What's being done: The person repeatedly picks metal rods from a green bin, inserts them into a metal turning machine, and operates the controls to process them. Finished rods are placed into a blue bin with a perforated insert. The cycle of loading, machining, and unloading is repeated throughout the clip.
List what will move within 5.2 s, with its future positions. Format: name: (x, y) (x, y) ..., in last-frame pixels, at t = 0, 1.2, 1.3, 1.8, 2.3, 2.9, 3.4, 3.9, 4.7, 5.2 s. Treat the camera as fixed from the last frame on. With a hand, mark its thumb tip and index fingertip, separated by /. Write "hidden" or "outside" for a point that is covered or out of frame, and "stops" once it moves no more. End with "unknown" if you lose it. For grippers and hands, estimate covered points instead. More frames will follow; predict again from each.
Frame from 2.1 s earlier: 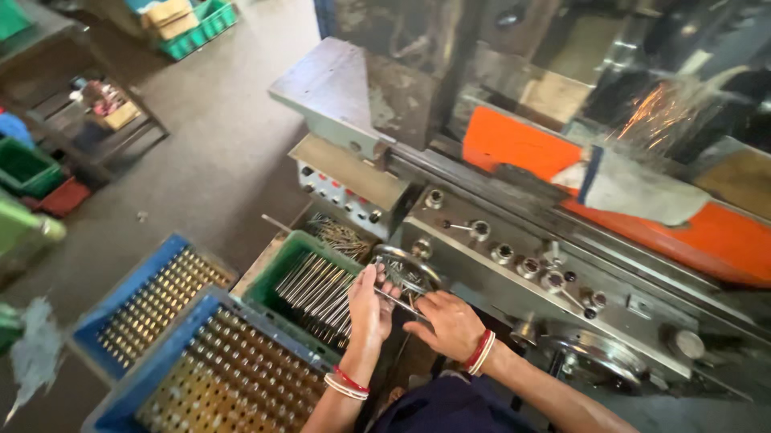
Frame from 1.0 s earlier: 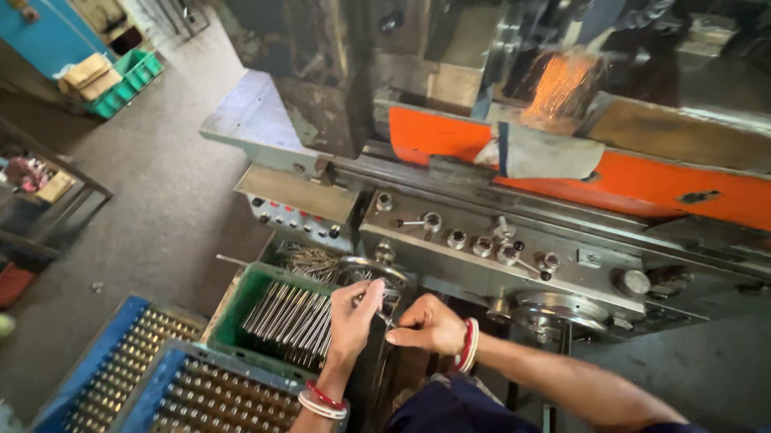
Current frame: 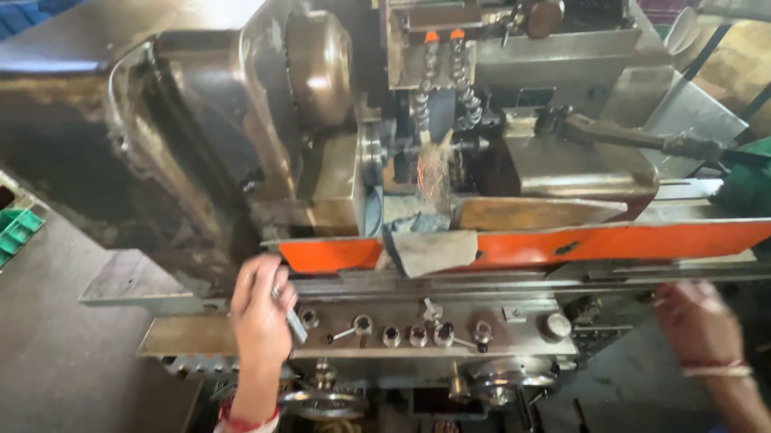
steel rod: (293, 321) (440, 221) (440, 222) (437, 224) (435, 223) (456, 202) (454, 183) (451, 180) (453, 180) (453, 174)
left hand: (269, 269)/(275, 266) (463, 192)/(462, 192) (463, 193)/(461, 193) (461, 193)/(459, 194) (457, 193)/(456, 194) (442, 158)/(443, 161) (430, 145)/(435, 155) (424, 145)/(433, 154) (416, 145)/(430, 159) (424, 148)/(425, 148)
right hand: (662, 302)/(673, 303) (712, 122)/(711, 142) (713, 120)/(709, 140) (713, 129)/(710, 149) (719, 130)/(711, 158) (719, 134)/(720, 135) (728, 136)/(729, 166) (730, 139)/(726, 167) (724, 149)/(716, 179) (726, 148)/(714, 171)

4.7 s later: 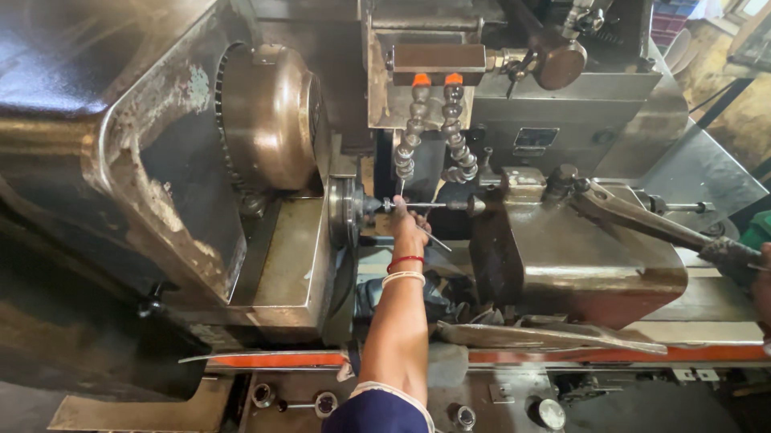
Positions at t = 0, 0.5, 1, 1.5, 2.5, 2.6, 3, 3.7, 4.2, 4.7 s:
steel rod: (434, 238) (434, 231) (436, 233) (432, 230) (416, 205) (416, 203) (413, 202) (397, 207) (397, 207) hidden
steel rod: (419, 206) (419, 205) (421, 204) (411, 222) (407, 218) (407, 218) (409, 213) outside outside outside
small metal drive clamp: hidden hidden hidden hidden (389, 203) (388, 202) (387, 201) (351, 206) (351, 206) hidden
small metal drive clamp: (387, 204) (387, 204) (387, 204) (386, 225) (380, 230) (379, 230) (383, 226) outside outside outside
small control lever with black knob: (301, 405) (301, 405) (301, 405) (301, 405) (301, 405) (301, 405) (301, 405) (319, 420) outside outside
left hand: (394, 196)/(409, 212) (402, 199)/(404, 200) (394, 195)/(405, 206) (402, 209)/(406, 205) (390, 204)/(394, 203) (391, 204)/(394, 203) (388, 203)/(393, 198) (238, 317)/(226, 312) outside outside
right hand: (755, 251)/(740, 280) (758, 250)/(737, 270) (761, 243)/(744, 264) (743, 237)/(730, 262) (759, 239)/(743, 260) (749, 252)/(748, 272) (747, 271)/outside (316, 427)/(301, 409) outside outside

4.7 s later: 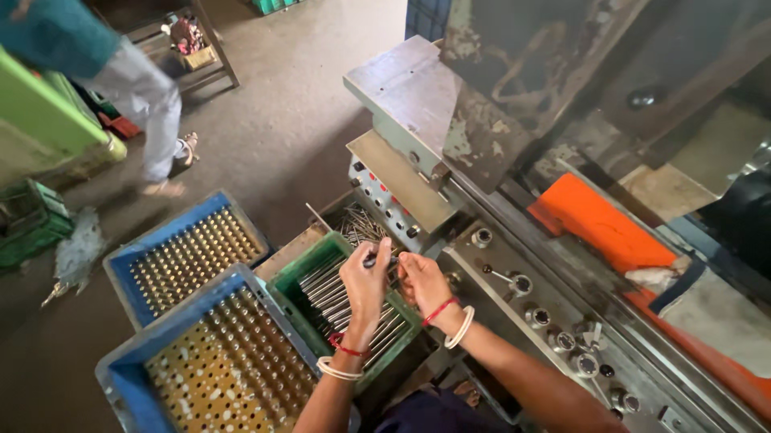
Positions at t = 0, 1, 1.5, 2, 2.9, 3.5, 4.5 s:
steel rod: (378, 260) (292, 401) hidden hidden hidden hidden hidden
steel rod: hidden hidden (356, 326) (307, 387) (359, 331) (370, 313) (389, 332)
small metal drive clamp: (392, 260) (356, 307) (360, 318) (327, 380) (381, 343) (408, 314) (417, 312)
left hand: (389, 244)/(387, 255) (298, 386)/(287, 401) (313, 425)/(313, 431) (286, 381)/(281, 395) (330, 299)/(342, 300) (392, 295)/(390, 306) (409, 294)/(407, 305)
right hand: (402, 257)/(401, 279) (367, 314)/(367, 313) (367, 329)/(371, 326) (332, 405)/(327, 383) (383, 367)/(389, 357) (429, 340)/(429, 332) (431, 336)/(445, 364)

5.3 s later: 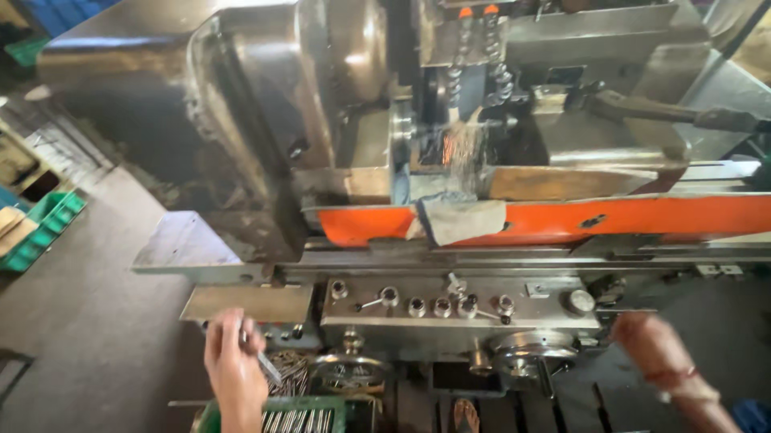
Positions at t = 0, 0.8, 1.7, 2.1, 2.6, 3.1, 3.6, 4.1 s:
steel rod: (264, 362) (478, 168) (475, 184) (474, 178) (495, 150) (489, 146) stops
long tailstock lever with black grip: (675, 113) (698, 117) (688, 115) stops
left hand: (234, 318)/(238, 315) (475, 140)/(474, 143) (488, 166)/(487, 167) (477, 157)/(475, 158) (465, 125)/(470, 132) (461, 124)/(465, 133) stops
right hand: (622, 325)/(632, 327) (769, 116)/outside (764, 104)/(764, 133) (764, 107)/outside (770, 114)/outside outside/(766, 145) (767, 116)/(766, 144) (765, 104)/(754, 132)

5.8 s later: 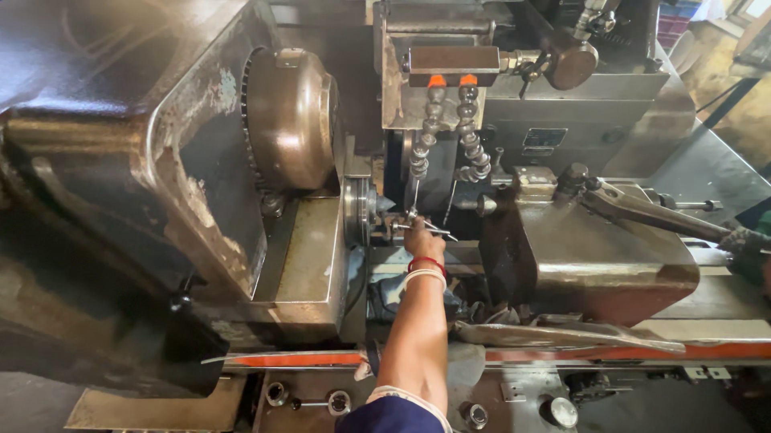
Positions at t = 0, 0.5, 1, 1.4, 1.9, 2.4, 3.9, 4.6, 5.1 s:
steel rod: (422, 229) (423, 217) (424, 216) (422, 218) (320, 305) outside outside hidden hidden
steel rod: (438, 232) (434, 207) (431, 206) (429, 199) stops
small metal drive clamp: (396, 225) (398, 225) (398, 226) (394, 222) (331, 283) outside outside outside outside
small metal drive clamp: hidden (407, 205) (404, 204) (392, 195) (392, 195) (392, 195) hidden hidden hidden
small control lever with black knob: (312, 403) (312, 403) (312, 403) (312, 403) (306, 408) (299, 414) (310, 410) stops
left hand: (416, 215)/(414, 215) (411, 209)/(410, 207) (409, 208)/(410, 206) (414, 206)/(416, 203) (361, 277)/(351, 269) outside outside outside outside

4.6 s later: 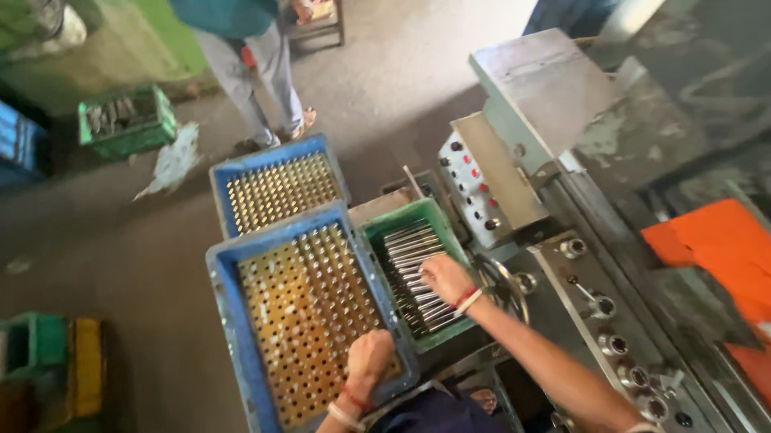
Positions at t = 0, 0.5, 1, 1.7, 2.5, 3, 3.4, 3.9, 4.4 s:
steel rod: (418, 279) (423, 284) (523, 301) (517, 301) (474, 355) (495, 329) (408, 286) (658, 246) outside
small metal drive clamp: (424, 269) (455, 299) (562, 324) (551, 320) (533, 339) (522, 277) (406, 251) (695, 204) hidden
left hand: (387, 340)/(384, 346) (389, 253)/(393, 271) (499, 259)/(503, 268) (549, 301)/(533, 300) (543, 319)/(528, 331) (525, 259)/(519, 274) (406, 242)/(412, 246) (713, 183)/(713, 194) outside
right hand: (422, 280)/(427, 274) (456, 308)/(460, 308) (554, 333)/(565, 339) (562, 369)/(565, 372) (537, 369)/(550, 379) (568, 357)/(580, 381) outside outside outside

